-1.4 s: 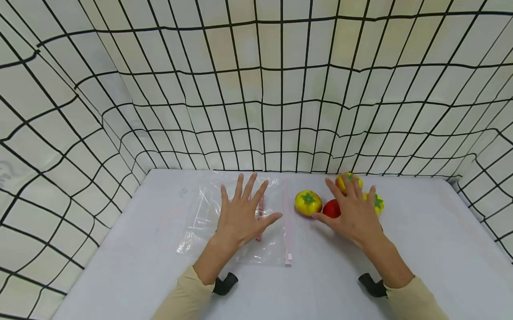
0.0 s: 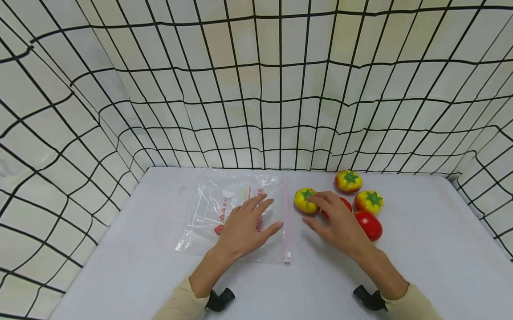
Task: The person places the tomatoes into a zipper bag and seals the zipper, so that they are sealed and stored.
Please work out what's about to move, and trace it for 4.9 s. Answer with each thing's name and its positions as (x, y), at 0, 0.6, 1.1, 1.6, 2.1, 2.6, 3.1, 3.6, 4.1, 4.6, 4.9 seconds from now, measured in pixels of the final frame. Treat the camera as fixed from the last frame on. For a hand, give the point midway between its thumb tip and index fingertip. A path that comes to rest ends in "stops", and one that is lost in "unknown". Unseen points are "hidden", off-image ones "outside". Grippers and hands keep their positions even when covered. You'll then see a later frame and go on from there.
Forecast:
left hand: (267, 211) (267, 218) (264, 224) (262, 228) (260, 227) (259, 226) (254, 223) (244, 214) (244, 214) (247, 219) (254, 215)
right hand: (295, 212) (286, 224) (283, 229) (283, 231) (279, 233) (277, 233) stops

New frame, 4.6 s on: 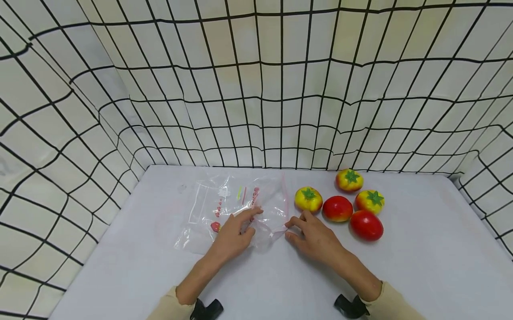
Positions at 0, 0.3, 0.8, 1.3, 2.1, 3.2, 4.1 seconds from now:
clear plastic zipper bag: (232, 213) (233, 212) (236, 209) (240, 206) (240, 204) stops
left hand: (248, 219) (255, 215) (258, 212) (256, 213) (252, 216) (254, 211) (252, 210)
right hand: (276, 234) (275, 233) (275, 232) (272, 230) (270, 231) (270, 229) (285, 202)

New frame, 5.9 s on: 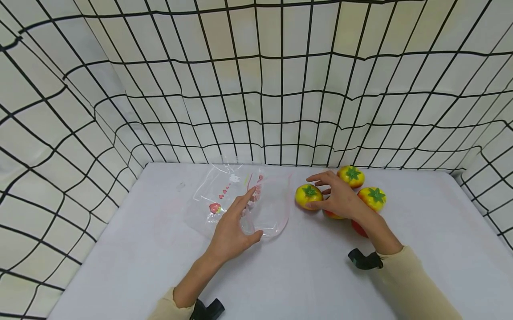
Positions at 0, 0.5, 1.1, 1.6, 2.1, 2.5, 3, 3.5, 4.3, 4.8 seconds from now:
yellow tomato with green stem: (309, 196) (309, 197) (309, 191) (307, 187) (302, 191) (298, 195) (293, 202) (286, 210) (267, 211) (270, 211)
right hand: (297, 192) (296, 195) (299, 192) (297, 187) (292, 191) (289, 196) (284, 203) (277, 209) (274, 203) (268, 206)

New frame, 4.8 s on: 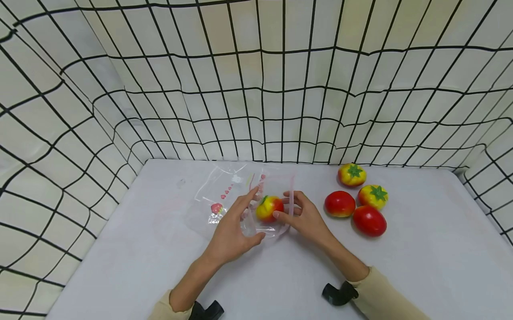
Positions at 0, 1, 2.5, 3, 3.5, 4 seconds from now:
right hand: (269, 204) (279, 195) (302, 186) (310, 186) (318, 186) (325, 189)

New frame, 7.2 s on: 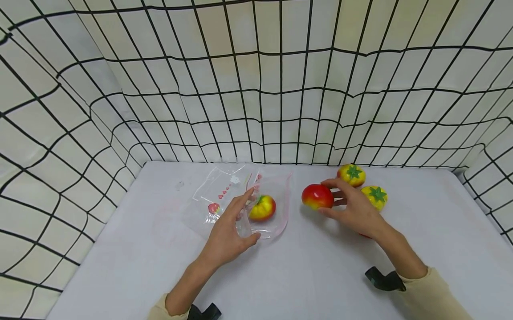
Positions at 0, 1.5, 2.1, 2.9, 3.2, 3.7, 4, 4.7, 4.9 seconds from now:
red tomato with yellow patch: (317, 197) (293, 209) (284, 211) (275, 213) (277, 208) (277, 204) (277, 201) (275, 196) (274, 196)
right hand: (310, 198) (288, 208) (278, 211) (270, 213) (272, 205) (277, 200) stops

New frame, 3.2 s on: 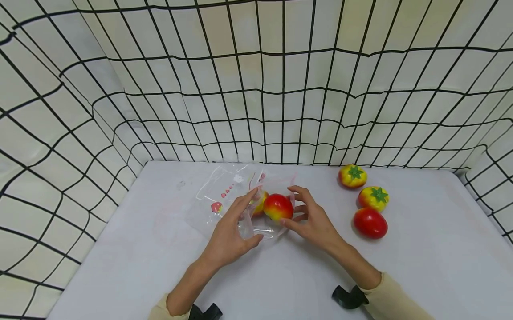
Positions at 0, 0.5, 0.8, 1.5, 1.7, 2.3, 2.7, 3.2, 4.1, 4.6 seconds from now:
red tomato with yellow patch: (278, 208) (279, 204) (279, 201) (276, 196) (275, 196) (267, 211) stops
right hand: (274, 205) (279, 200) (275, 202) (274, 201) (275, 201) (284, 199) (297, 196) (313, 190) (340, 190) (351, 193)

